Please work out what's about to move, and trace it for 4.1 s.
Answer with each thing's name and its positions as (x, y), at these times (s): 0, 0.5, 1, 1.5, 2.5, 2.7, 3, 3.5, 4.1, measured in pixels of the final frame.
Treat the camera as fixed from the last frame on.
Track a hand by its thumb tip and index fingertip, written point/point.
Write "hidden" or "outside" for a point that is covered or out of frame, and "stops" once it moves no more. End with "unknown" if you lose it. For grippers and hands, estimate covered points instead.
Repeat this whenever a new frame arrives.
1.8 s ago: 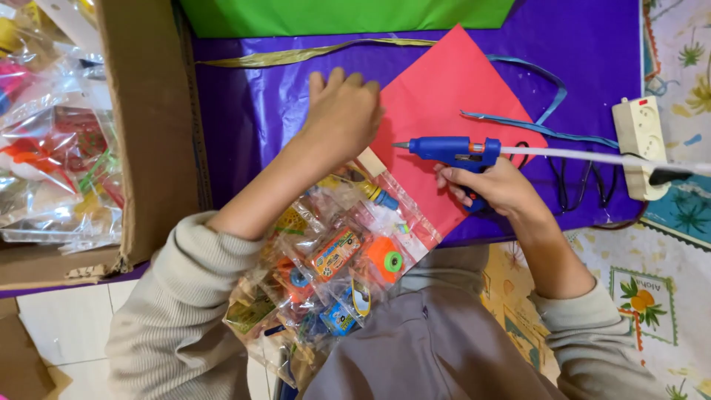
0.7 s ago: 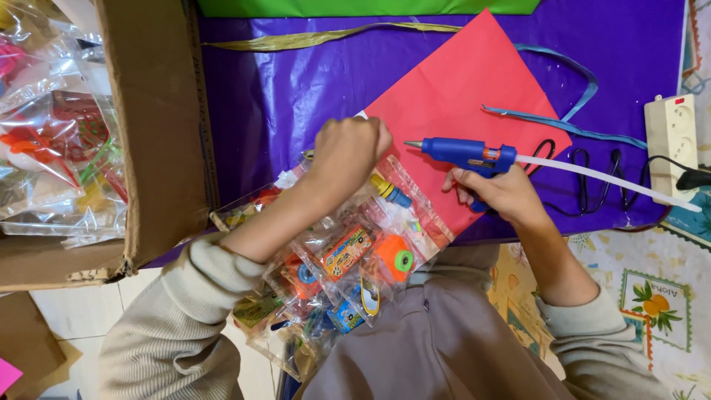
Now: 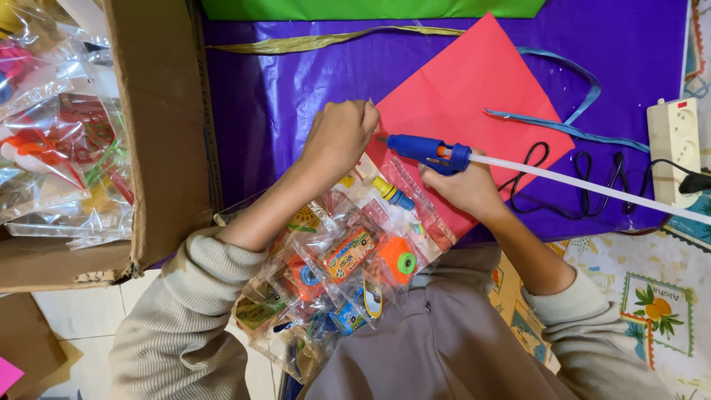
blue hot glue gun: (433, 153) (435, 151) (436, 151) (436, 151) (437, 154) (437, 155) (432, 152) (496, 157) (467, 159)
toy skateboard packet with white header: (355, 169) (358, 173) (359, 173) (359, 172) (361, 172) (361, 174) (361, 176) (333, 155) (332, 159)
left hand: (371, 106)/(369, 129) (375, 107)/(374, 130) (376, 106)/(373, 130) (376, 105)/(374, 130) (376, 106)/(374, 128) (374, 107)/(373, 129) (379, 113)/(375, 134) (399, 170)/(377, 138) (394, 175)/(370, 143)
right hand: (423, 172)/(430, 174) (422, 169)/(430, 173) (422, 167)/(429, 168) (424, 168)/(431, 171) (427, 170)/(437, 176) (426, 171)/(441, 177) (425, 170)/(448, 174) (484, 176)/(478, 167) (444, 177)/(450, 178)

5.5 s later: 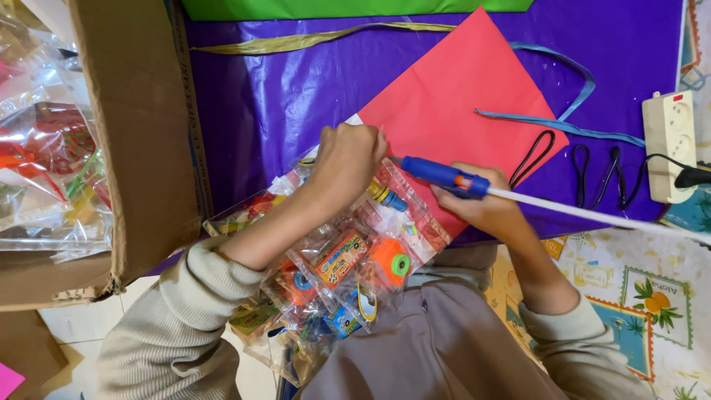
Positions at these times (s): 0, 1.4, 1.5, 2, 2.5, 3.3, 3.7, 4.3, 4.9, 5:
blue hot glue gun: (447, 178) (424, 171) (424, 171) (425, 171) (426, 172) (427, 171) (430, 160) (477, 167) (468, 168) (469, 169)
left hand: (383, 138)/(370, 158) (384, 132)/(376, 152) (383, 131)/(375, 151) (384, 131)/(376, 150) (383, 131)/(376, 150) (382, 132)/(376, 150) (382, 142)/(377, 157) (382, 159)/(373, 154) (384, 165)/(375, 146) (383, 159)/(377, 150)
right hand: (431, 194)/(444, 193) (418, 184)/(430, 180) (417, 183)/(431, 180) (419, 184)/(434, 180) (421, 184)/(436, 182) (420, 185)/(440, 182) (425, 176)/(440, 171) (460, 184)/(468, 181) (453, 186)/(455, 178) (446, 181)/(447, 176)

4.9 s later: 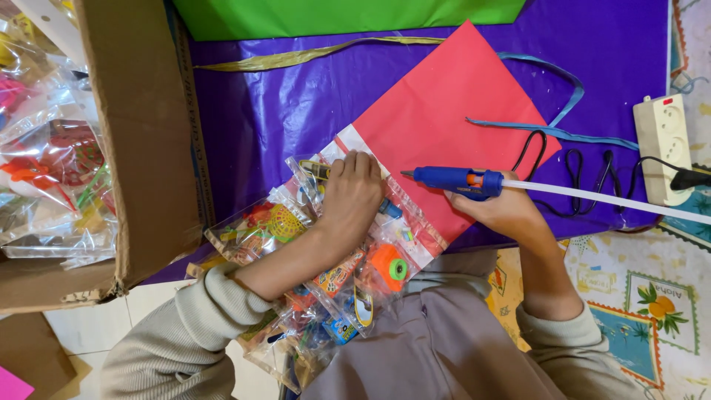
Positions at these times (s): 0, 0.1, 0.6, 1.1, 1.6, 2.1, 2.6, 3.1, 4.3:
blue hot glue gun: (460, 181) (461, 182) (459, 184) (433, 191) stops
left hand: (379, 179)/(370, 161) (378, 174)/(372, 165) (374, 167)/(370, 167) (377, 164)/(374, 170) stops
right hand: (446, 199)/(449, 191) (438, 194)/(440, 190) (440, 197)/(442, 196) (425, 206)/(434, 205) (419, 203)/(431, 200) (422, 200)/(435, 200) (420, 200)/(437, 203) (422, 200)/(439, 203) (424, 205)/(439, 205)

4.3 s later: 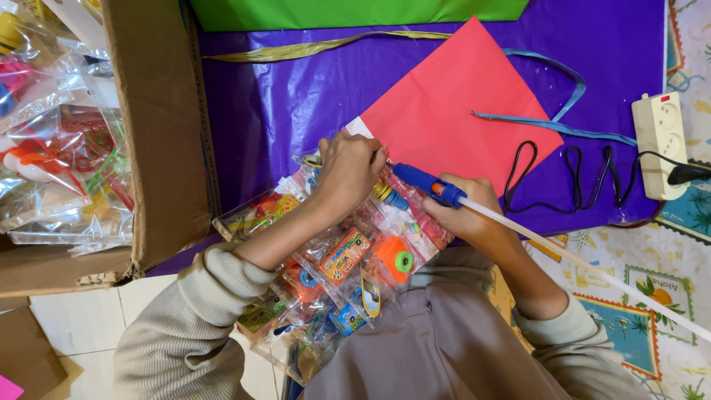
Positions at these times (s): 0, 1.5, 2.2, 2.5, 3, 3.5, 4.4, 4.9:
blue hot glue gun: (431, 186) (456, 180) (457, 183) (457, 184) (441, 187) (436, 186) (434, 184) (427, 175)
left hand: (381, 154)/(378, 166) (380, 175)/(382, 164) (376, 169)/(384, 162) (382, 162)/(386, 165) stops
right hand: (426, 200)/(441, 201) (441, 192)/(455, 197) (436, 195)/(447, 199) (439, 197)/(448, 201) (432, 202)/(442, 199) (430, 199)/(442, 201) (429, 198)/(442, 201) (423, 195)/(444, 191)

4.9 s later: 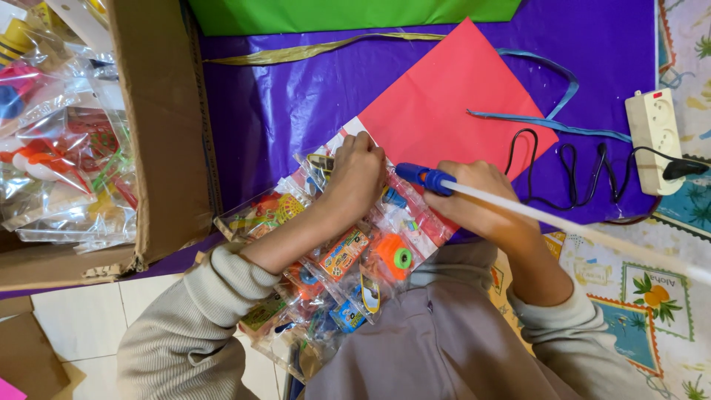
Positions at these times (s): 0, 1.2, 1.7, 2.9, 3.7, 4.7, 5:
blue hot glue gun: (428, 179) (447, 110) (453, 126) (463, 133) stops
left hand: (381, 168)/(377, 166) (389, 186)/(388, 169) (388, 190)/(386, 179) (387, 167)/(376, 138) (385, 176)/(377, 149) (385, 164)/(370, 144) (387, 164)/(368, 143)
right hand: (424, 198)/(445, 194) (470, 121)/(456, 98) (489, 130)/(460, 110) (422, 195)/(401, 171) (416, 199)/(397, 172) (414, 188)/(396, 167) (419, 194)/(400, 170)

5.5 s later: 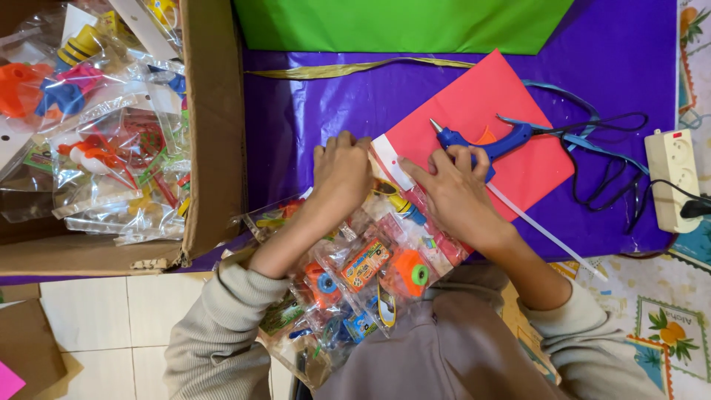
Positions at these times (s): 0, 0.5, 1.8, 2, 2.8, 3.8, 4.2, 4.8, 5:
large cardboard box of bagged toys: (111, 131) (111, 131) (111, 131) (111, 131) (113, 150) (74, 184) (71, 189) (59, 187) (55, 187)
left hand: (370, 179)/(364, 145) (361, 169)/(357, 151) (249, 194)/(252, 170) (217, 174)/(182, 144) (249, 191)/(229, 221) (243, 220)/(248, 222) (247, 225)/(249, 228) (235, 222)/(232, 210) (237, 221)/(233, 211)
right hand: (429, 186)/(406, 167) (443, 208)/(422, 192) (461, 231)/(443, 216) (461, 233)/(443, 216) (453, 225)/(445, 214) (252, 143)/(227, 143) (184, 166)/(160, 156) (202, 177)/(168, 168) (209, 173)/(193, 166)

